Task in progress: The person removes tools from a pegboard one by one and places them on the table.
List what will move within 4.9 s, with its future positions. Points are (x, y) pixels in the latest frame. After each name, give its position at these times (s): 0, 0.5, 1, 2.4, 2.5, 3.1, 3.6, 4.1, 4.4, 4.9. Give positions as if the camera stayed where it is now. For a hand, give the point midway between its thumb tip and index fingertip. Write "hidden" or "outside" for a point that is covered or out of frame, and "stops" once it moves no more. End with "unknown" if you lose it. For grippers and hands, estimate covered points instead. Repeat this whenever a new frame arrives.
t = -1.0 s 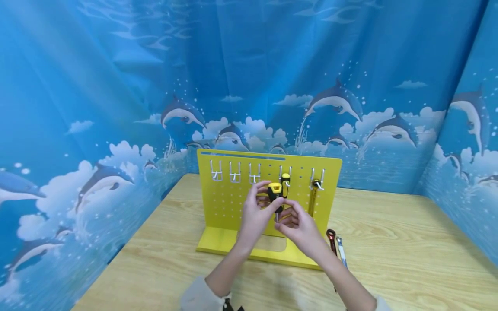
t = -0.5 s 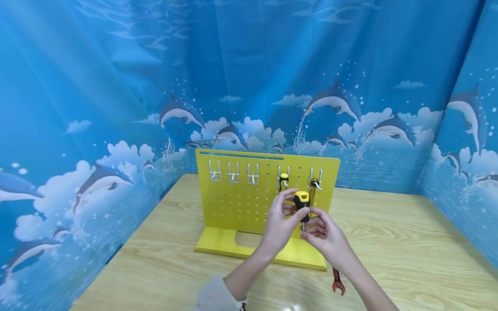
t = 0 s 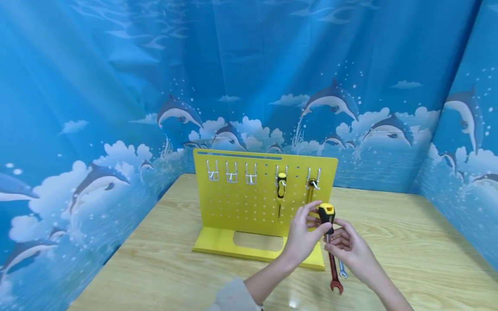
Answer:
stubby black and yellow screwdriver: (327, 218) (344, 226) (349, 233) (348, 243) (349, 243) (349, 244) stops
left hand: (327, 213) (344, 222) (349, 228) (347, 241) (347, 242) stops
right hand: (328, 233) (345, 241) (351, 247) (352, 259) (352, 259) (353, 260) (353, 260) (353, 259) (354, 257) (356, 255)

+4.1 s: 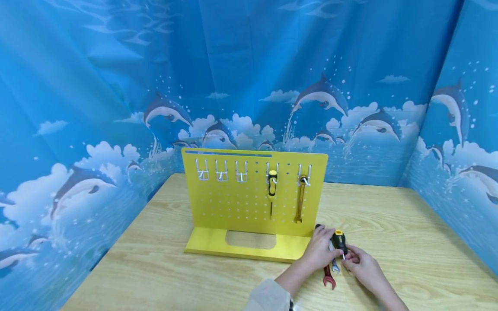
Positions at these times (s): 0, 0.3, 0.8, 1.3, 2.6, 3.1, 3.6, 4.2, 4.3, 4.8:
long yellow and black screwdriver: (272, 190) (272, 190) (272, 190) (272, 190) (273, 190) (275, 193) (277, 201) (288, 202) (292, 202) (324, 210)
left hand: (338, 240) (338, 240) (338, 240) (339, 237) (271, 188) (272, 183) (275, 189) (286, 188) (290, 188) (324, 194)
right hand: (345, 254) (345, 252) (347, 250) (351, 238) (270, 216) (272, 225) (274, 234) (286, 237) (289, 237) (318, 243)

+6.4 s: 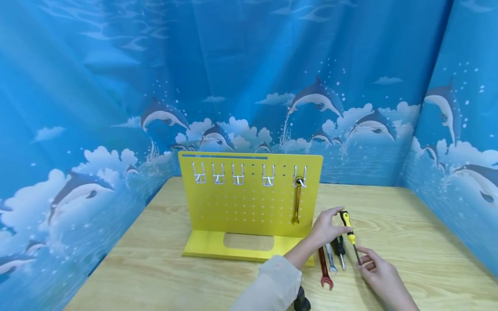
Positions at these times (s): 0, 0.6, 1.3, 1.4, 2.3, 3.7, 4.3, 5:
long yellow and black screwdriver: (350, 233) (350, 240) (349, 243) (349, 243) (348, 244) (343, 245) stops
gold combination wrench: (297, 201) (297, 201) (297, 201) (297, 201) (297, 201) (297, 201) (295, 208) (300, 220)
left hand: (348, 218) (348, 228) (347, 232) (347, 232) (346, 232) (298, 203) (300, 199) (304, 193)
right hand: (357, 258) (357, 264) (358, 265) (358, 265) (358, 263) (303, 219) (302, 229) (307, 238)

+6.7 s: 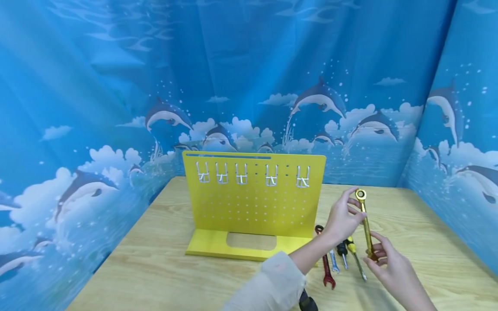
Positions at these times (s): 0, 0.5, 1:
gold combination wrench: (366, 225) (369, 236) (365, 243)
left hand: (363, 200) (364, 213) (359, 224)
right hand: (366, 246) (371, 253) (370, 261)

